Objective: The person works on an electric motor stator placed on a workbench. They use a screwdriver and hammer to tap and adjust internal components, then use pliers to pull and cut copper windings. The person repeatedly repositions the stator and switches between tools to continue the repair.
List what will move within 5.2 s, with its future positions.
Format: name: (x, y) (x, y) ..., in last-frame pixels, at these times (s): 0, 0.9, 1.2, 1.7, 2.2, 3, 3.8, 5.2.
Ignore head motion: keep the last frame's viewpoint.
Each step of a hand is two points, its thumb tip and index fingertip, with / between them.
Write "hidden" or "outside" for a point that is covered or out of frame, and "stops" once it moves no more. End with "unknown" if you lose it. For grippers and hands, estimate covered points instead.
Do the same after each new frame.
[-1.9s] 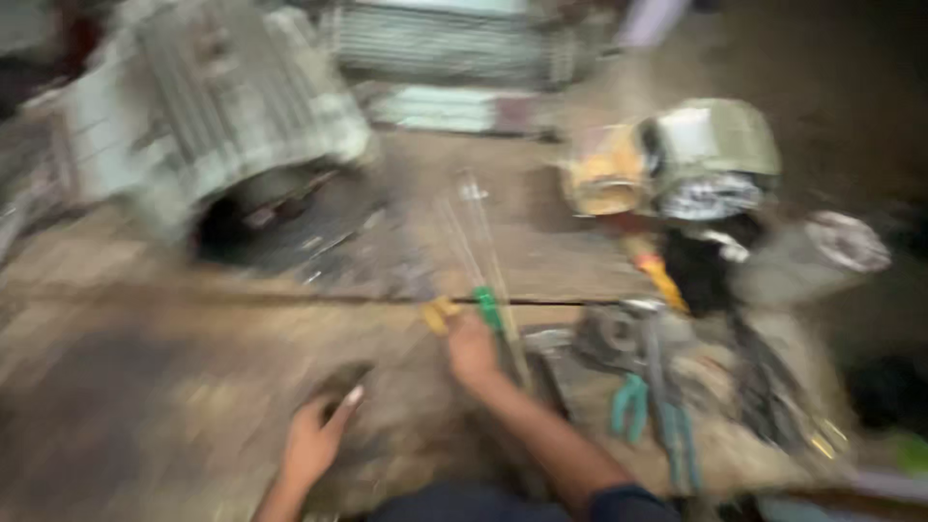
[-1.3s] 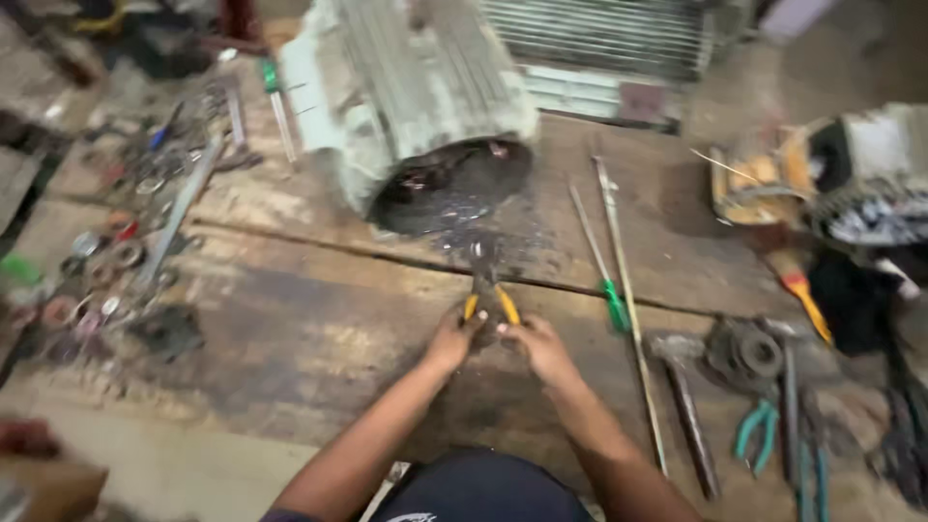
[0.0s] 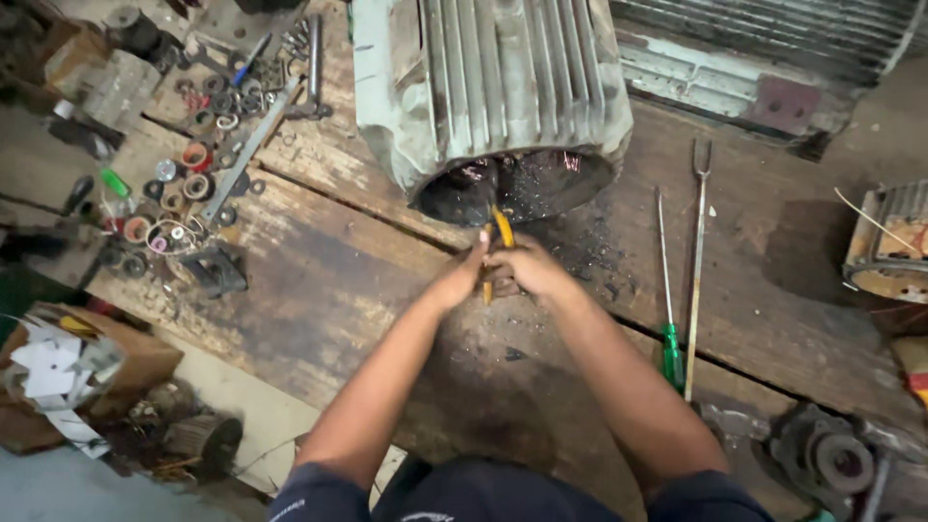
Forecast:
yellow-handled cutting pliers: (494, 225) (483, 223) (482, 225) (481, 226) (481, 223) (486, 227) (477, 246) (475, 243)
left hand: (491, 224)/(502, 231) (521, 243)/(510, 251) (521, 253)/(494, 251) (507, 258)/(474, 255) (521, 245)/(475, 248) (508, 252)/(499, 244) (496, 278)/(474, 280) (484, 278)/(461, 276)
right hand: (485, 256)/(481, 252) (454, 255)/(450, 251) (442, 254)/(441, 249) (446, 257)/(449, 254) (445, 251)/(455, 244) (441, 254)/(448, 239) (452, 277)/(457, 273) (447, 280)/(441, 273)

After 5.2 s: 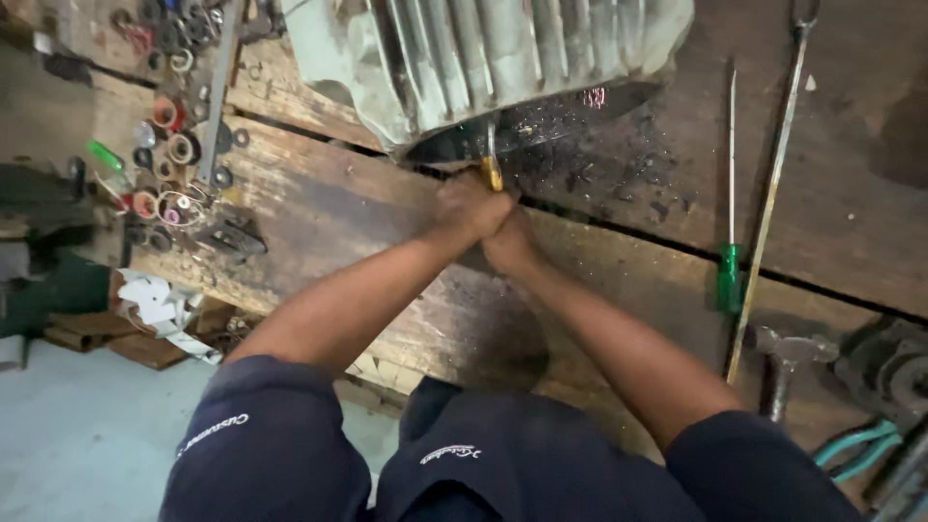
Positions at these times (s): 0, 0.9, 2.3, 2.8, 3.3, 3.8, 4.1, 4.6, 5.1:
yellow-handled cutting pliers: (492, 167) (492, 174) (492, 162) (513, 180) (677, 241) (687, 284) stops
hammer with dark handle: (780, 377) (780, 377) (780, 377) (780, 377) (780, 377) (780, 377) (780, 377) (780, 377) (760, 354)
left hand: (510, 195)/(485, 191) (555, 161)/(502, 171) (536, 168)/(494, 175) (536, 152)/(526, 145) (519, 119)/(499, 48) (480, 77)/(478, 72) (470, 100)/(467, 95) (488, 148)/(471, 65) (485, 287)/(476, 241)
right hand: (468, 207)/(461, 197) (452, 165)/(467, 167) (471, 172)/(494, 149) (533, 179)/(527, 171) (651, 264)/(675, 249) (500, 156)/(520, 83) (476, 120)/(477, 65) (510, 143)/(518, 83) (737, 335)/(776, 334)

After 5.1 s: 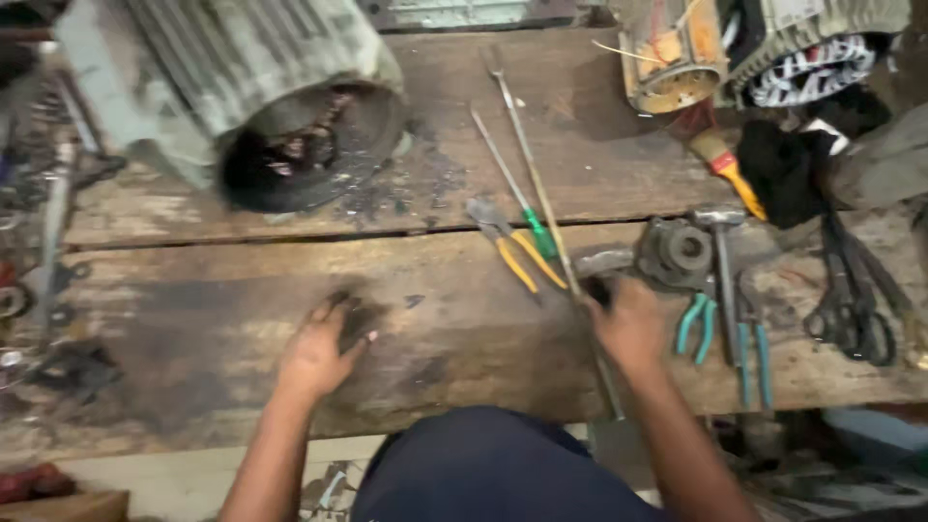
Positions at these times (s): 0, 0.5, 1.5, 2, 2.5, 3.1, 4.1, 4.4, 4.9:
hammer with dark handle: (605, 300) (599, 290) (359, 155) (371, 164) (352, 173) (338, 161) (583, 261) (611, 235) (616, 249)
left hand: (368, 339)/(346, 301) (368, 270)/(344, 208) (342, 356)/(318, 330) (322, 343)/(303, 312) (281, 209)/(249, 172) (214, 115)/(168, 62) (255, 197)/(176, 153) (290, 339)/(235, 309) (291, 448)/(245, 414)
right hand: (593, 303)/(615, 289) (606, 298)/(618, 274) (381, 167)/(405, 150) (393, 173)/(414, 154) (347, 152)/(349, 163) (328, 151)/(332, 166) (582, 254)/(600, 249) (612, 248)/(626, 230) (522, 204)/(525, 190)

